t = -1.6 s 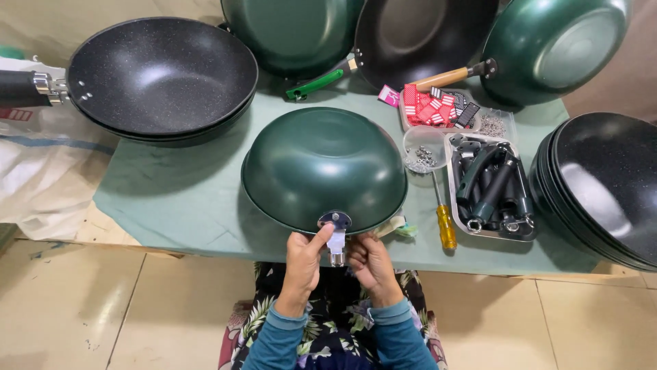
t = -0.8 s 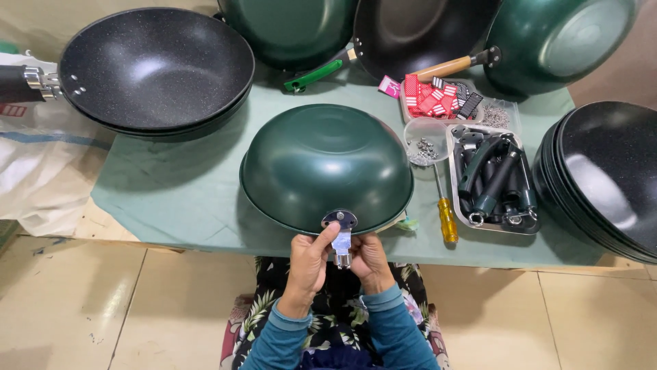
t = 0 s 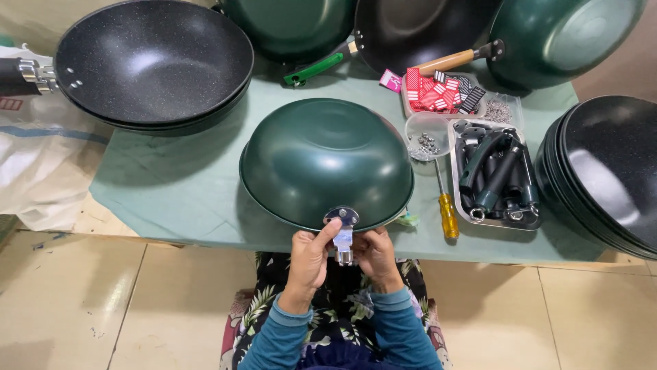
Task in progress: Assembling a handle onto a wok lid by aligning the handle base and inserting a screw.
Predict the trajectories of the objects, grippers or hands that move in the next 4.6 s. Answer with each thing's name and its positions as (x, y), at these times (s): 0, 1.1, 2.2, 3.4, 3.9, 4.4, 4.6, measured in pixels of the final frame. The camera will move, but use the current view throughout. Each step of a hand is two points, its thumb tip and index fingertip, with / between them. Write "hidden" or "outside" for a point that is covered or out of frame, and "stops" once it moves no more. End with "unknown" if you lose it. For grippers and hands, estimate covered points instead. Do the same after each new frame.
right hand: (355, 233)/(366, 232) (435, 222)/(443, 204) (353, 220)/(351, 209) (346, 217)/(353, 211) (351, 219)/(351, 213) (350, 222)/(356, 207) (363, 227)/(354, 219)

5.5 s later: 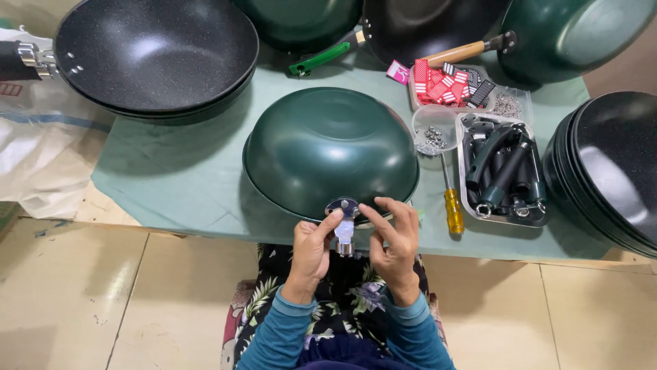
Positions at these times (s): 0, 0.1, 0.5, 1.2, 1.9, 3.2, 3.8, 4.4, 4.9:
green wok with metal handle bracket: (331, 154) (330, 153) (331, 154) (331, 154) (331, 154) (329, 148) (328, 142) stops
left hand: (342, 217)/(340, 211) (342, 218)/(340, 212) (340, 219)/(337, 214) (346, 216)/(344, 212) (347, 215)/(345, 210) (342, 211)/(340, 204) (334, 215)/(326, 209) (337, 213)/(323, 202) (347, 196)/(338, 170)
right hand: (387, 227)/(361, 206) (387, 226)/(361, 211) (387, 226)/(360, 222) (361, 214)/(359, 207) (356, 213)/(362, 208) (355, 205)/(359, 206) (348, 203)/(352, 204) (347, 203)/(351, 203) (357, 198)/(360, 198)

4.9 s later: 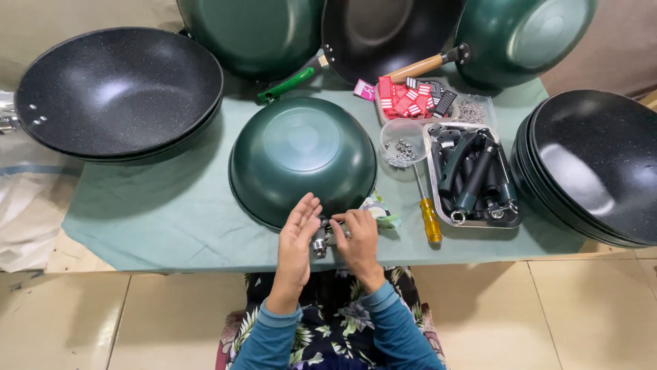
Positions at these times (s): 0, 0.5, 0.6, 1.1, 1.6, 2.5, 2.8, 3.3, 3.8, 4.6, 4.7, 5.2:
left hand: (319, 220)/(309, 195) (383, 150)/(388, 147) (388, 142)/(393, 139) (384, 132)/(386, 136) (384, 132)/(383, 137) (384, 134)/(382, 139) (383, 133)/(382, 139) (383, 133)/(382, 139) (384, 134)/(383, 139) (388, 138)/(385, 133) (391, 137)/(387, 131) (375, 168)/(368, 166)
right hand: (332, 220)/(335, 219) (407, 156)/(407, 154) (407, 147)/(405, 145) (393, 147)/(390, 142) (393, 148)/(392, 147) (393, 146)/(393, 144) (392, 145)/(394, 144) (391, 143)/(395, 145) (392, 144)/(396, 149) (394, 145)/(397, 146) (397, 139)/(398, 141) (381, 154)/(377, 155)

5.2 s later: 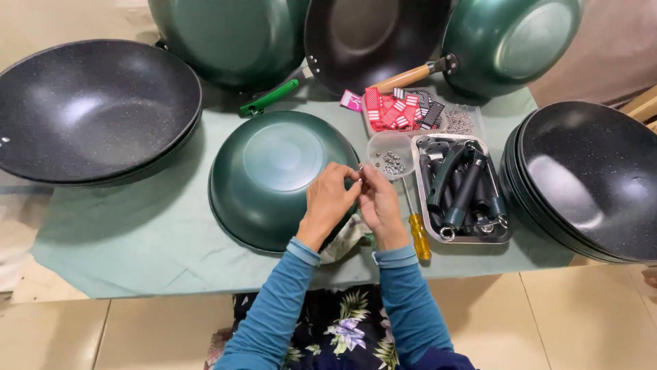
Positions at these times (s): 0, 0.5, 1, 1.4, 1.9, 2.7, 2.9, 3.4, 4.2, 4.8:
green wok with metal handle bracket: (284, 182) (284, 182) (284, 182) (284, 182) (288, 174) (292, 197) stops
small silver screw: (360, 166) (349, 196) (338, 221) (337, 226) (351, 237) hidden hidden hidden hidden hidden
left hand: (360, 183)/(354, 181) (318, 222)/(318, 216) (269, 256)/(276, 256) (274, 252)/(280, 252) (287, 242)/(284, 243) (302, 267)/(295, 262) (301, 268)/(294, 264) (300, 267)/(293, 265) (301, 267)/(299, 268) (303, 267)/(302, 266)
right hand: (367, 167)/(363, 167) (354, 196)/(346, 195) (345, 219)/(336, 221) (343, 223)/(335, 226) (357, 233)/(348, 237) (312, 257)/(315, 259) (311, 259)/(311, 262) (312, 257)/(311, 258) (314, 251)/(313, 260) (329, 250)/(319, 251)

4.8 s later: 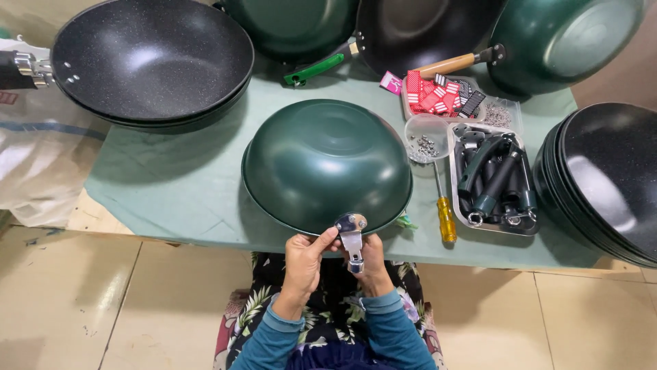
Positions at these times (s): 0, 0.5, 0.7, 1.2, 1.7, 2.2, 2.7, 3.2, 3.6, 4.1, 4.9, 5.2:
right hand: (358, 223)/(348, 222) (384, 235)/(389, 214) (402, 232)/(401, 214) (397, 236)/(401, 224) (338, 231)/(331, 225) (333, 228)/(327, 229) (334, 225)/(330, 224) (335, 225)/(333, 224) (337, 224)/(332, 228) (335, 224)/(332, 224) stops

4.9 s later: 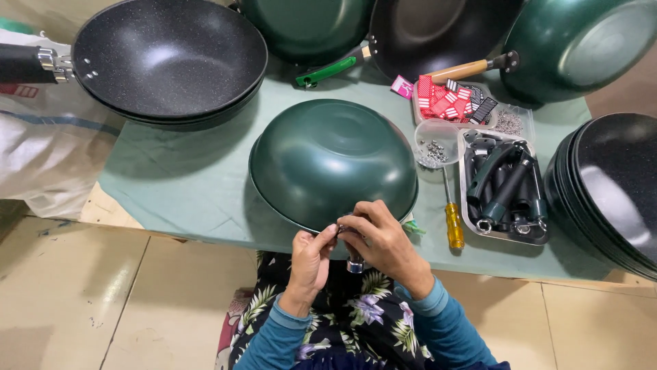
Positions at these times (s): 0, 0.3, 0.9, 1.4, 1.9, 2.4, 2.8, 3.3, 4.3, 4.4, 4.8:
right hand: (342, 229)/(341, 221) (343, 225)/(338, 223) (345, 225)/(343, 223) (344, 225)/(344, 224) (344, 223)/(343, 221) (340, 223)/(347, 223) (343, 225)/(348, 225) (343, 227)/(343, 228) (373, 227)/(354, 234) (373, 225)/(351, 229) (371, 227)/(345, 222)

